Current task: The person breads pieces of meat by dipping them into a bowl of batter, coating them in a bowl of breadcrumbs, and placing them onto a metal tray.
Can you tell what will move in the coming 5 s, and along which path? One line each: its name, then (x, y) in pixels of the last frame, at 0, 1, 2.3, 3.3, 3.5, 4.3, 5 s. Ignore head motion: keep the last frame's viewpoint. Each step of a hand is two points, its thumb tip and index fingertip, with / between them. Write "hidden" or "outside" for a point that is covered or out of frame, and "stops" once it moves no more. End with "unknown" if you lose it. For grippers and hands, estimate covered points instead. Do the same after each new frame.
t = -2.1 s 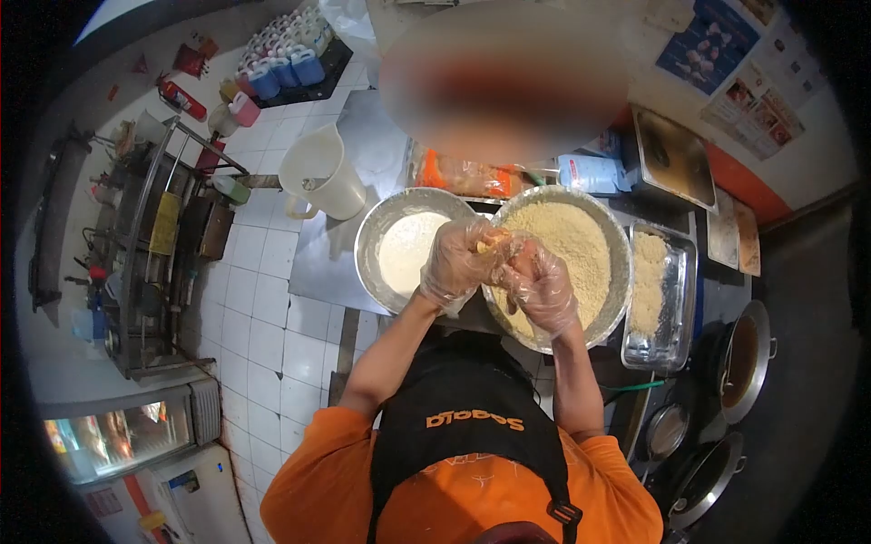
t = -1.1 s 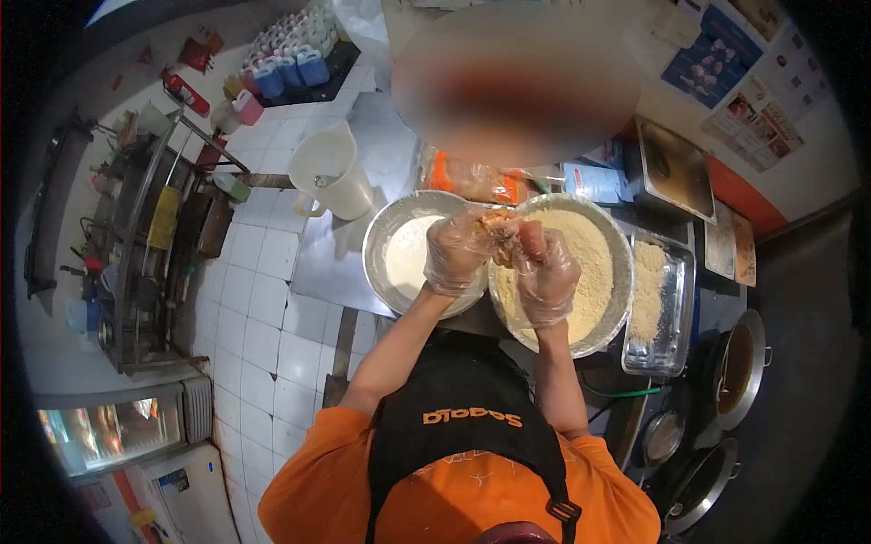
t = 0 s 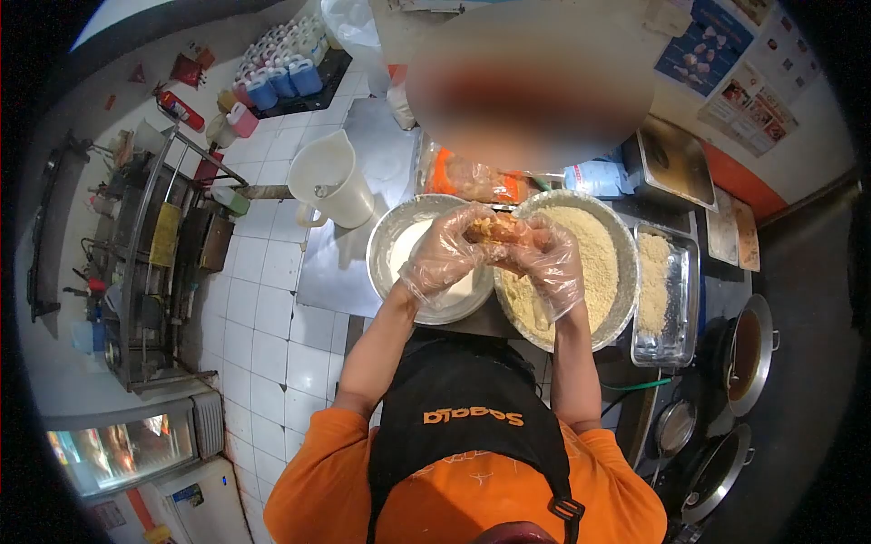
piece of meat: (506, 233) (483, 228) (426, 258) (469, 243) (542, 230) hidden hidden
left hand: (500, 254)/(502, 224) (472, 218)/(471, 208) (431, 252)/(423, 251) (483, 231)/(473, 225) (551, 222)/(541, 212) (530, 252)/(534, 229) (516, 267)/(532, 225)
right hand: (507, 247)/(512, 233) (529, 244)/(528, 233) (558, 278)/(554, 260) (535, 289)/(540, 262) (561, 295)/(567, 271) (547, 285)/(564, 280) (551, 264)/(565, 254)

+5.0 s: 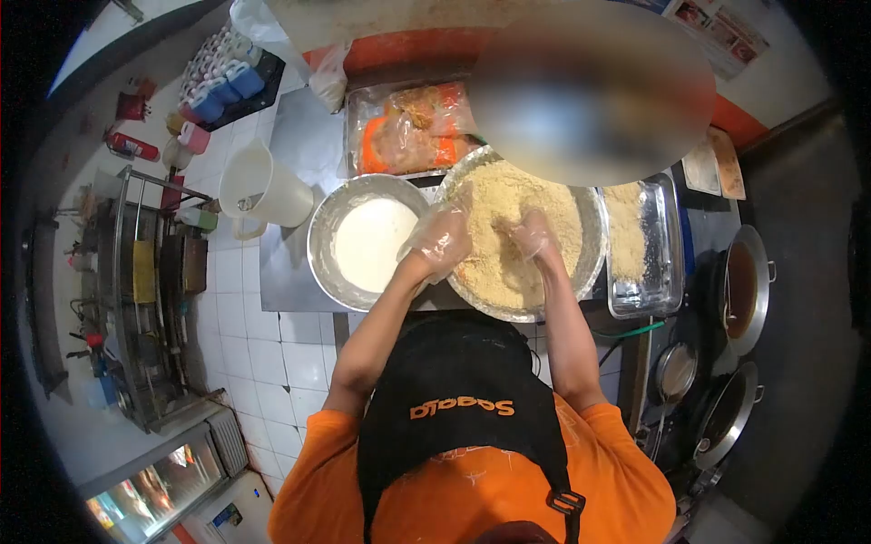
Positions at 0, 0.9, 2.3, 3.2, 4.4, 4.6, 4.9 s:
piece of meat: hidden hidden (601, 217) (626, 285) stops
piece of meat: hidden hidden hidden hidden (496, 182) (455, 206) (425, 211)
left hand: (454, 238)/(465, 189) (482, 246)/(491, 203) (430, 212)/(434, 174) (407, 118)/(413, 89) (472, 179)/(484, 167) (456, 200)/(449, 195) (422, 212)/(410, 206)
right hand: (499, 224)/(516, 211) (504, 267)/(520, 262) (625, 223)/(625, 216) (649, 284)/(656, 281) (503, 196)/(503, 183) (463, 214)/(465, 204) (443, 219)/(449, 207)

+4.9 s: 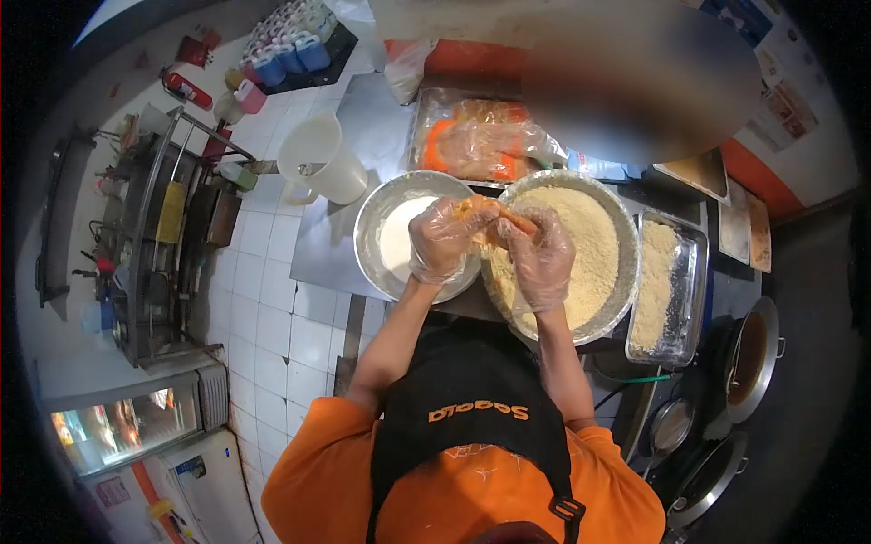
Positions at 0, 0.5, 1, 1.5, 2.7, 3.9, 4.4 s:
piece of meat: (493, 218) (435, 219) (418, 234) (420, 232) (426, 227) hidden hidden
left hand: (490, 218)/(481, 209) (429, 223)/(427, 209) (408, 229)/(403, 224) (418, 230)/(415, 223) (437, 218)/(429, 212) (531, 241)/(548, 212) (512, 246)/(528, 218)
right hand: (508, 229)/(515, 219) (534, 229)/(535, 216) (546, 244)/(570, 215) (556, 258)/(553, 232) (528, 278)/(539, 226) (548, 264)/(565, 265) (572, 246)/(581, 247)

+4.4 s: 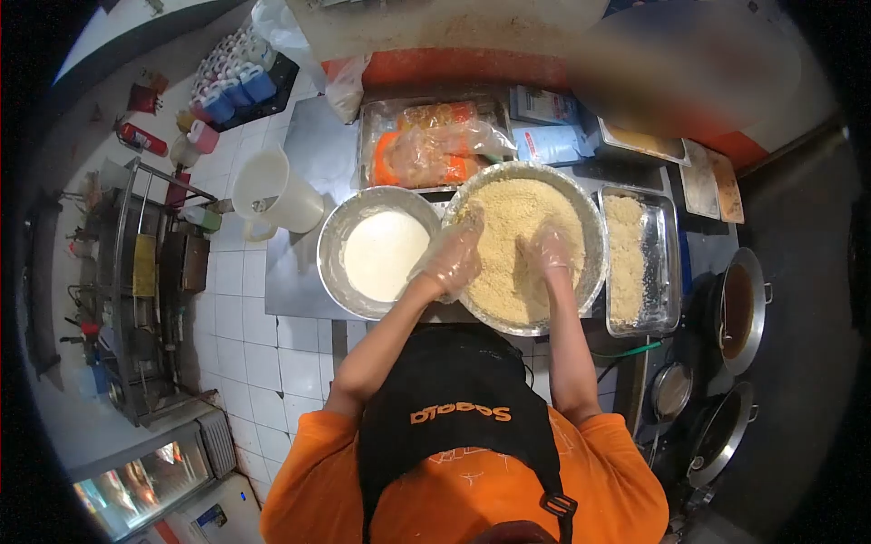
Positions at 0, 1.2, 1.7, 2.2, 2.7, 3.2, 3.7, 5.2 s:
piece of meat: hidden hidden hidden (576, 220) (618, 203) stops
left hand: (470, 247)/(482, 216) (480, 272)/(494, 230) (468, 259)/(488, 224) (458, 250)/(461, 202) (453, 235)/(462, 184) (449, 143)/(458, 119) (416, 161)/(412, 157) (403, 255)/(392, 249)
right hand: (533, 235)/(542, 234) (521, 270)/(531, 259) (526, 242)/(541, 251) (588, 212)/(586, 211) (637, 200)/(629, 195) (655, 224)/(656, 217) (659, 291)/(655, 285) (482, 233)/(481, 220)

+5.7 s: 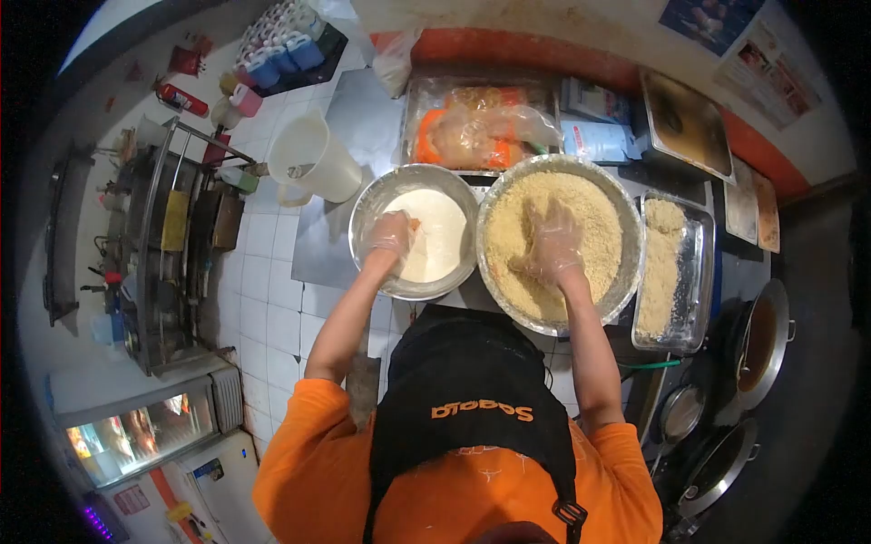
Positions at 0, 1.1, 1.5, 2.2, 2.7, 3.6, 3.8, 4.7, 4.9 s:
piece of meat: (411, 228) (465, 195) (544, 222) (538, 216) hidden hidden hidden (598, 227) (652, 231)
left hand: (418, 228)/(401, 223) (469, 201)/(456, 184) (530, 222)/(516, 225) (528, 249)/(535, 217) (512, 241)/(513, 202) (529, 259)/(548, 224) (532, 253)/(551, 218) (506, 248)/(527, 216) (492, 250)/(511, 216)
right hand: (521, 255)/(536, 199) (531, 273)/(536, 229) (560, 261)/(582, 247) (549, 238)/(558, 217) (560, 229)/(570, 221) (543, 274)/(562, 267) (570, 244)/(580, 221) (632, 221)/(632, 223) (680, 228)/(672, 226)

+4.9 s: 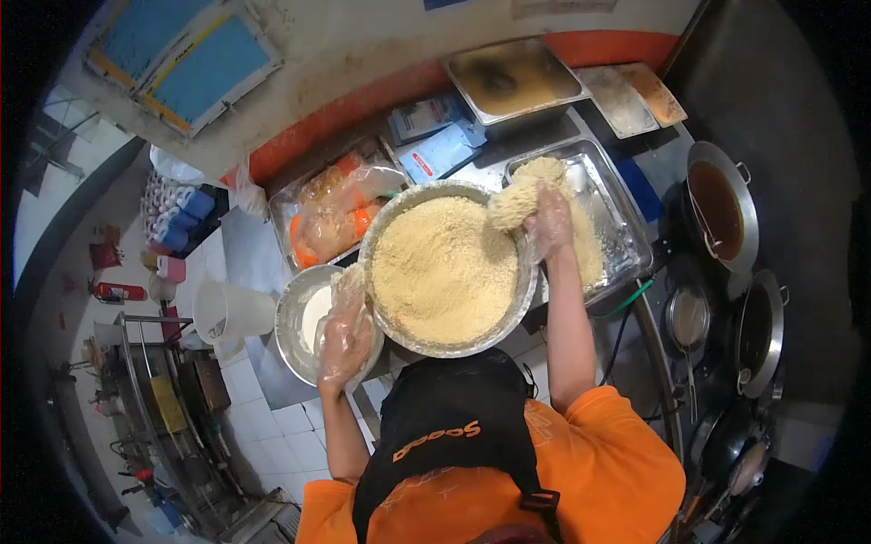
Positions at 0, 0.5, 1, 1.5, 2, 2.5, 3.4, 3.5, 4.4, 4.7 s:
piece of meat: (514, 205) (547, 196) stops
piece of meat: hidden hidden hidden hidden hidden hidden (298, 240) (311, 269) (316, 338) (329, 332)
clear and orange plastic meat bag: (333, 224) (333, 224) (333, 224) (339, 216) (335, 213) (334, 213) (322, 224) (308, 231) stops
left hand: (364, 322)/(363, 286) (367, 317)/(365, 282) (310, 216)/(314, 199) (313, 239)/(312, 230) (318, 245)/(318, 238) (323, 238)/(322, 233) (287, 246)/(289, 229) (296, 267)/(297, 251) (301, 336)/(306, 323) (330, 330)/(313, 321)
right hand: (539, 183)/(539, 183) (564, 182)/(575, 180) (575, 200)/(578, 185) (565, 265)/(561, 257) (559, 270)/(555, 260) (540, 279)/(536, 268) (364, 269)/(364, 240) (336, 275)/(335, 258) (404, 289)/(408, 244) (424, 304)/(403, 254)

